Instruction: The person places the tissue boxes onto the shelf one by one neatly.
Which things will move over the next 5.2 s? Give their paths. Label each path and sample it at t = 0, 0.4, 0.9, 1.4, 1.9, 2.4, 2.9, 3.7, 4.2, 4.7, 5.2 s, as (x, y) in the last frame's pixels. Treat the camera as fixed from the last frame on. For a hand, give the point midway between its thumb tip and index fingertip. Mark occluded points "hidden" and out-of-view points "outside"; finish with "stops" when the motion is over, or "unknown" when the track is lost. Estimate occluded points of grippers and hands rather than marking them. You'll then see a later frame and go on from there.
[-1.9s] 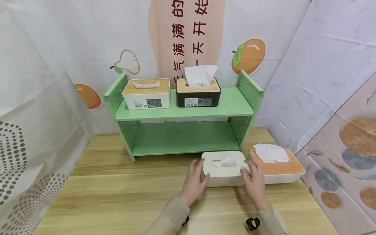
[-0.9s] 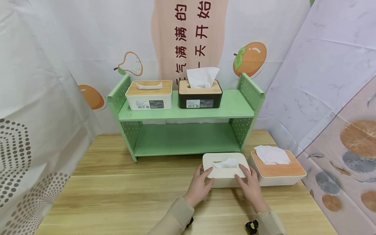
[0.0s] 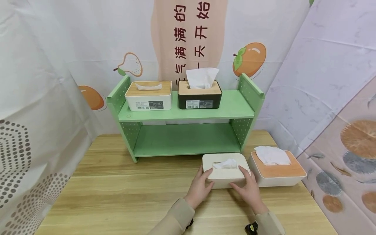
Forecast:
cream tissue box: (226, 170) (225, 170) (225, 169) (223, 166) (220, 166) (214, 164) (206, 161) (192, 157) (186, 156) (178, 155) (169, 154)
left hand: (212, 177) (212, 177) (213, 175) (212, 173) (208, 172) (202, 171) (194, 170) (181, 166) (173, 163) (165, 163) (155, 162)
right hand: (235, 177) (235, 177) (235, 176) (233, 174) (229, 173) (223, 171) (215, 168) (202, 164) (196, 161) (189, 161) (180, 160)

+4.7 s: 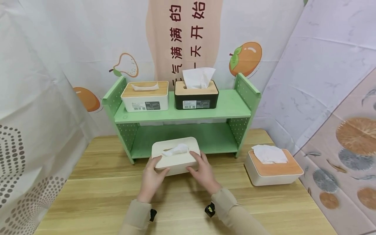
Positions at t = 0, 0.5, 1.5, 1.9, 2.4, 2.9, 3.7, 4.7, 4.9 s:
cream tissue box: (176, 156) (167, 155) (160, 151) (159, 147) (158, 145) (158, 142) (158, 138) stops
left hand: (163, 163) (153, 163) (146, 157) (145, 154) (144, 150) (144, 147) (144, 143) (144, 139) (144, 138)
right hand: (186, 161) (177, 160) (171, 154) (169, 151) (169, 148) (169, 146) (169, 141) (172, 139) (172, 139)

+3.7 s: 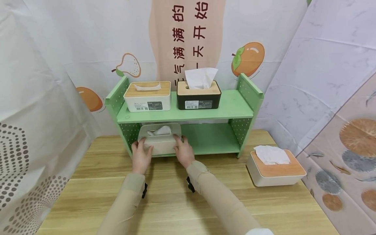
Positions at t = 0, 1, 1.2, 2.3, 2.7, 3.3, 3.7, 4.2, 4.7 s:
left hand: (146, 143) (146, 139) (146, 138) (146, 136) (146, 137) (147, 140) (150, 144) (158, 155) (164, 165)
right hand: (171, 141) (174, 139) (174, 139) (176, 138) (176, 137) (176, 139) (177, 144) (185, 156) (190, 167)

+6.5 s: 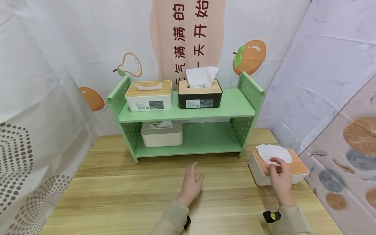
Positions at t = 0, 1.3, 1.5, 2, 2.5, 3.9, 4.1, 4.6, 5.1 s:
white tissue box with orange lid: (279, 166) (279, 166) (278, 167) (279, 167) (274, 167) (267, 169) (266, 169) (263, 170) (258, 170)
left hand: (199, 169) (235, 168) (244, 169) (262, 172) (267, 177) (259, 181) (259, 181) (254, 181) (246, 179)
right hand: (273, 163) (308, 167) (306, 167) (306, 170) (300, 171) (283, 174) (283, 174) (280, 176) (274, 177)

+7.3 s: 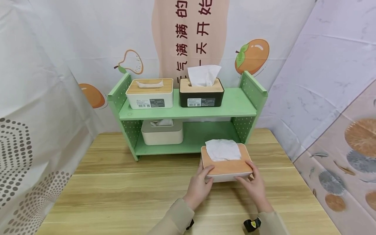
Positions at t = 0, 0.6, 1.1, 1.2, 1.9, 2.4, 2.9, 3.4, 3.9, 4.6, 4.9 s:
white tissue box with orange lid: (226, 162) (217, 152) (213, 148) (213, 148) (212, 144) (212, 141) (212, 140) (212, 138) (211, 137) (210, 134) (210, 133)
left hand: (213, 174) (203, 163) (199, 158) (199, 157) (198, 151) (198, 148) (198, 145) (198, 143) (198, 141) (197, 137) (197, 135)
right hand: (241, 170) (232, 160) (227, 156) (227, 155) (225, 150) (225, 147) (225, 144) (224, 143) (224, 140) (223, 137) (222, 134)

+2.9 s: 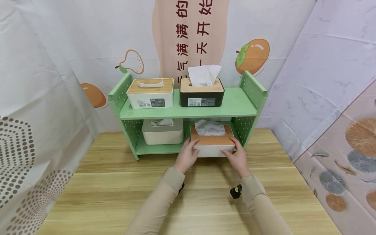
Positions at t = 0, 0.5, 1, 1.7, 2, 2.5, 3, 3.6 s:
white tissue box with orange lid: (212, 140) (212, 138) (211, 137) (210, 134) (210, 133) (209, 131) stops
left hand: (198, 145) (198, 143) (198, 141) (198, 137) (198, 135) (196, 132) stops
right hand: (225, 144) (225, 142) (224, 140) (223, 137) (222, 134) (221, 131) stops

